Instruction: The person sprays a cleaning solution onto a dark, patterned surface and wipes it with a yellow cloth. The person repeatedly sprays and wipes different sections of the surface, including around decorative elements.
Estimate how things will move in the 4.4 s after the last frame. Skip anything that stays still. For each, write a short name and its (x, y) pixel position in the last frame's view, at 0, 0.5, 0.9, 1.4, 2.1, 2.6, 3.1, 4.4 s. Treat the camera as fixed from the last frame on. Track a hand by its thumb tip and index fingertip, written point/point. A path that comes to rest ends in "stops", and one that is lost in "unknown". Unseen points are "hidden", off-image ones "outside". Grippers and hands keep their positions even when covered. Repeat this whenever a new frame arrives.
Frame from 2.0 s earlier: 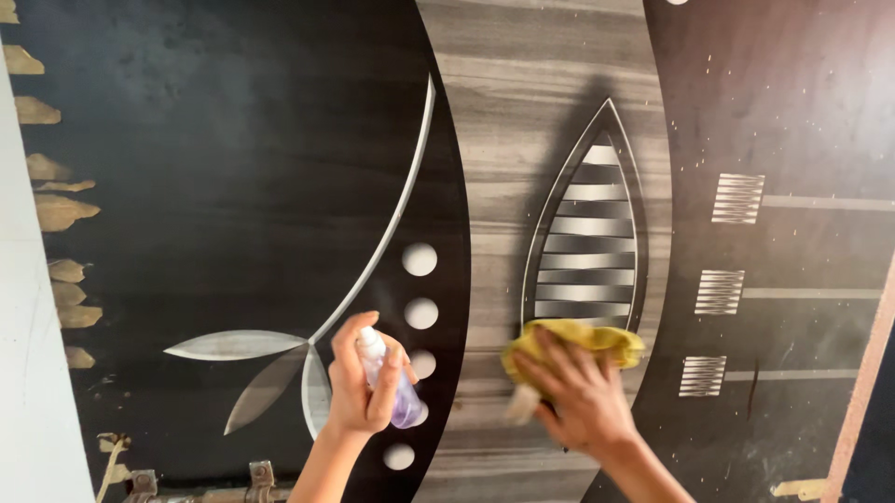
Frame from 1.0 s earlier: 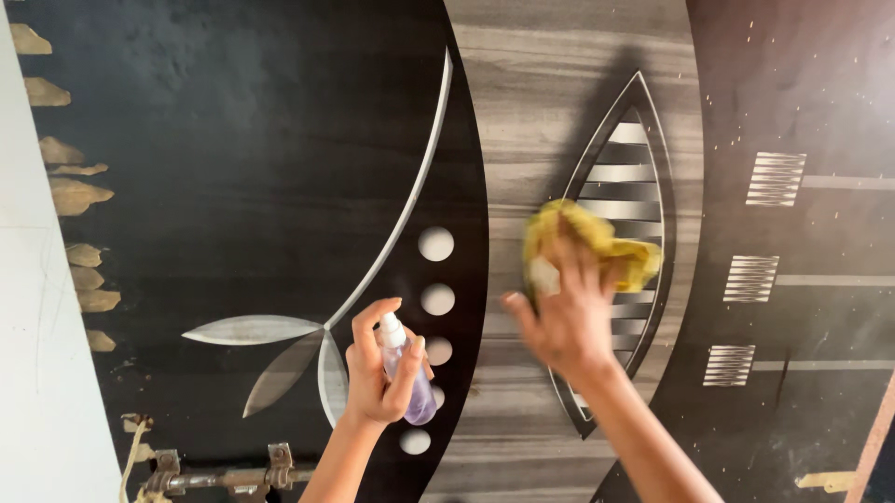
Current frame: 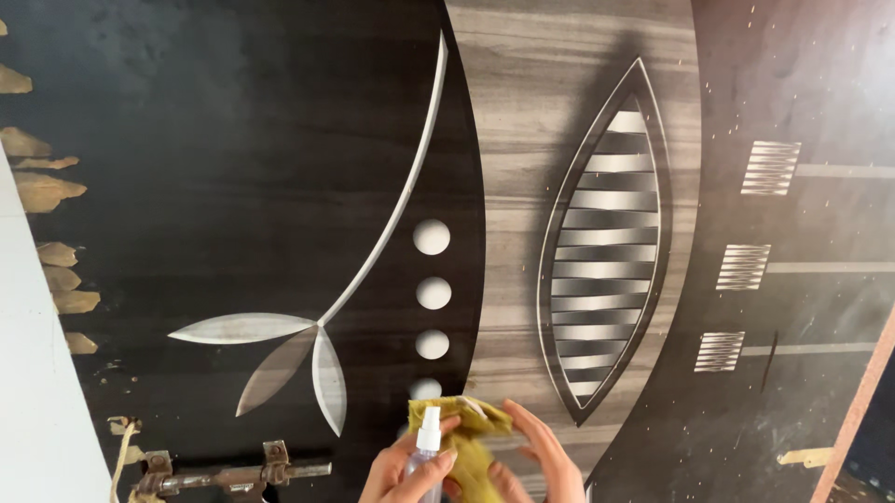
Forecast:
yellow cloth: (464, 440) (469, 415) (486, 215) (411, 187) (430, 343) (422, 290) (395, 293) (424, 298)
small purple spray bottle: (427, 461) (463, 455) (569, 343) (567, 316) (508, 270) (514, 266) (509, 267) (506, 271)
left hand: (445, 459)/(457, 429) (474, 451)/(469, 414) (468, 251)/(473, 236) (446, 260)/(439, 218) (469, 380)/(463, 338) (464, 332)/(454, 284) (437, 332)/(420, 291) (439, 340)/(441, 314)
right hand: (495, 468)/(504, 403) (474, 477)/(470, 436) (580, 355)/(558, 310) (554, 300)/(543, 281) (486, 259)/(484, 198) (488, 254)/(494, 191) (485, 253)/(489, 189) (490, 254)/(502, 198)

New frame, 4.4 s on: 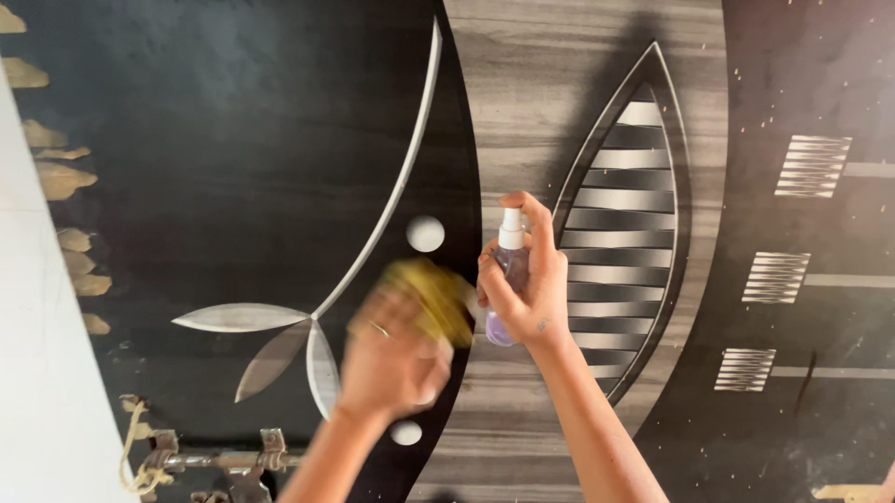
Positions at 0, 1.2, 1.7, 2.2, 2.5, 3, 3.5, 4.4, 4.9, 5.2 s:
yellow cloth: (425, 299) (371, 254) (417, 279) (409, 279) (279, 282) (262, 168) (245, 285) (335, 404) (345, 403) (392, 299)
left hand: (438, 343)/(442, 316) (410, 305)/(395, 268) (444, 327)/(433, 320) (429, 328)/(423, 295) (345, 300)/(298, 262) (318, 222)/(305, 202) (334, 308)/(281, 274) (412, 438)/(344, 381) (412, 422)/(379, 388) (436, 347)/(410, 302)
right hand: (492, 259)/(507, 199) (497, 260)/(519, 204) (499, 256)/(523, 204) (500, 262)/(521, 206) (504, 265)/(523, 208) (502, 264)/(523, 207) (504, 263)/(528, 206) stops

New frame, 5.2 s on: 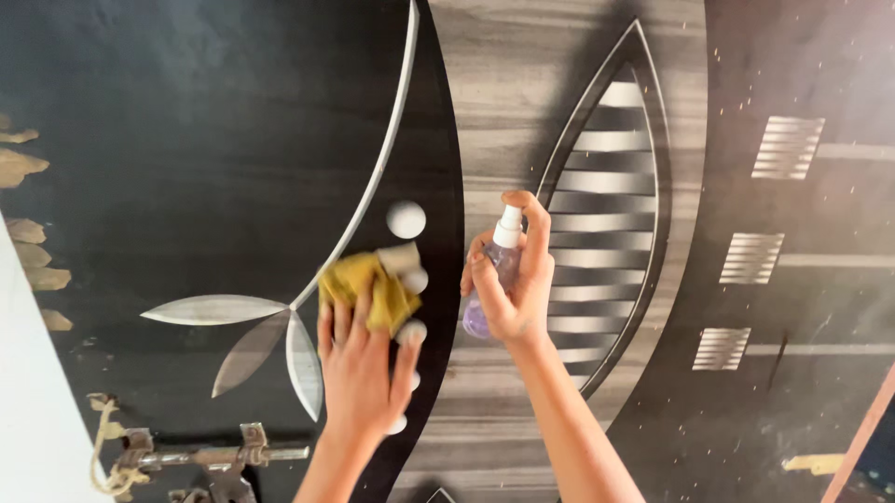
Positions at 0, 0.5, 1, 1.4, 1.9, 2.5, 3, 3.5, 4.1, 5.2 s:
yellow cloth: (368, 289) (432, 454) (480, 468) (360, 295) (461, 462) (526, 482) (475, 247) (447, 137) (560, 229) (581, 426)
small purple spray bottle: (495, 272) (493, 273) (497, 274) (498, 274) (494, 273) (557, 263) (551, 267) (638, 233) (646, 225) (646, 229)
left hand: (414, 337)/(386, 292) (414, 451)/(426, 420) (474, 493)/(494, 461) (374, 344)/(379, 308) (447, 492)/(466, 469) (516, 493)/(537, 470) (500, 319)/(488, 269) (453, 228)/(452, 226) (516, 241)/(549, 216) (526, 442)/(522, 429)
right hand: (483, 251)/(508, 196) (483, 254)/(506, 197) (485, 254)/(506, 199) (485, 256)/(508, 198) (481, 258)/(497, 199) (541, 246)/(555, 185) (535, 250)/(557, 185) (627, 207)/(659, 139) (637, 196)/(684, 138) (644, 201)/(687, 141)

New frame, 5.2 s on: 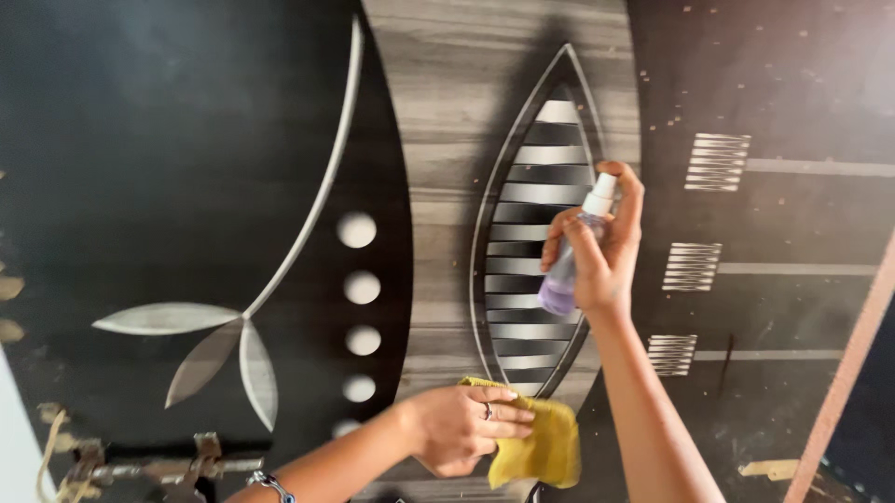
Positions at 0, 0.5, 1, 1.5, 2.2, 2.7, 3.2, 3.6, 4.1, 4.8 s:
yellow cloth: (534, 439) (540, 311) (414, 214) (535, 299) (530, 383) (535, 342) (141, 305) (540, 376) (437, 396) (464, 377)
small purple spray bottle: (578, 245) (607, 252) (602, 264) (597, 268) (600, 270) (601, 268) (604, 272) (601, 289) (483, 355) (370, 356)
left hand: (481, 457)/(479, 444) (532, 366)/(559, 332) (413, 286)/(403, 296) (552, 365)/(550, 317) (508, 418)/(505, 417) (537, 388)/(544, 354) (254, 266)/(176, 271) (512, 420)/(511, 410) (447, 414)/(453, 357) (391, 387)/(404, 347)
right hand: (573, 219)/(606, 165) (601, 225)/(631, 172) (599, 234)/(625, 183) (595, 242)/(624, 189) (597, 244)/(624, 192) (598, 240)/(627, 190) (599, 243)/(631, 195) (592, 265)/(600, 209) (474, 324)/(473, 288) (462, 353)/(474, 330)

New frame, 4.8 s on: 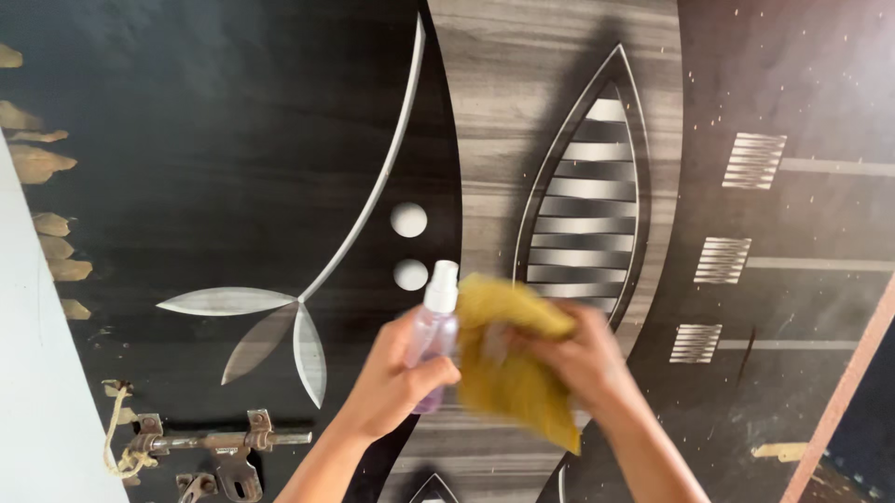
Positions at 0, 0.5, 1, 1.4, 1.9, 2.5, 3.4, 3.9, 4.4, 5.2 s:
yellow cloth: (515, 358) (523, 305) (511, 270) (574, 220) (518, 295) (416, 240) (581, 272) (505, 229) (429, 232) (566, 207)
small purple spray bottle: (434, 337) (372, 266) (364, 274) (360, 287) (359, 293) (342, 306) (355, 303) (355, 304) (354, 303) (357, 312)
left hand: (457, 366)/(465, 328) (401, 281)/(358, 211) (398, 289)/(373, 227) (387, 288)/(385, 240) (383, 284)/(352, 214) (356, 280)/(340, 231) (362, 275)/(334, 237) (367, 279)/(340, 241) (361, 275)/(333, 238) (372, 285)/(349, 246)
right hand: (515, 335)/(523, 312) (477, 354)/(480, 309) (478, 342)/(446, 298) (551, 219)/(580, 166) (505, 311)/(497, 298) (405, 275)/(394, 222) (540, 263)/(601, 236) (464, 257)/(506, 196) (410, 278)/(395, 218) (512, 204)/(554, 152)

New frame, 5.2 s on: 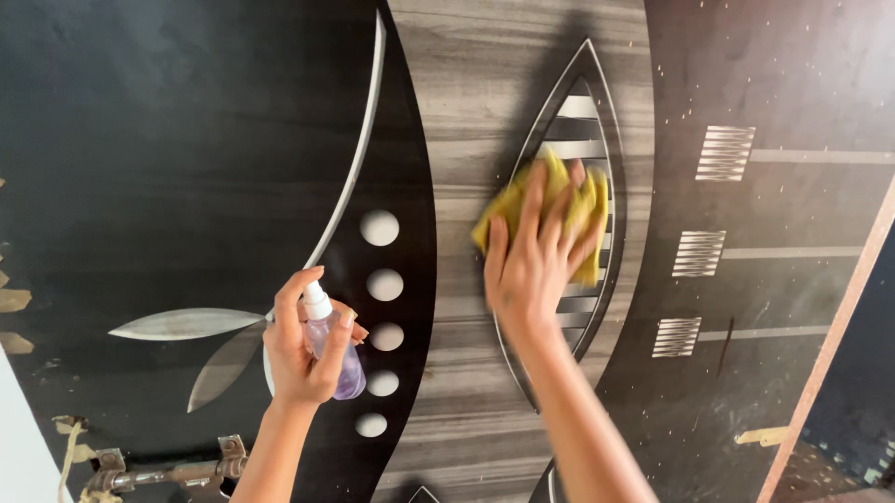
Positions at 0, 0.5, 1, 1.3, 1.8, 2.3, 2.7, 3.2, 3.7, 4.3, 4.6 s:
yellow cloth: (545, 217) (463, 190) (415, 211) (480, 309) (586, 199) (575, 281) (452, 297) (595, 185) (553, 174) (563, 240) (483, 305)
small purple spray bottle: (331, 341) (331, 348) (329, 355) (330, 351) (330, 362) stops
left hand: (346, 310)/(320, 269) (346, 323)/(322, 282) (344, 328)/(327, 285) (344, 327)/(322, 284) (345, 336)/(321, 294) (343, 337)/(317, 295) (347, 331)/(319, 290) (342, 332)/(313, 291) (345, 333)/(319, 293) stops
right hand: (490, 216)/(530, 161) (413, 236)/(417, 169) (374, 256)/(362, 195) (443, 348)/(438, 286) (536, 200)/(567, 151) (555, 316)/(538, 278) (425, 329)/(414, 306) (546, 199)/(583, 151) (501, 195)/(523, 135) (514, 268)/(538, 217) (433, 337)/(443, 282)

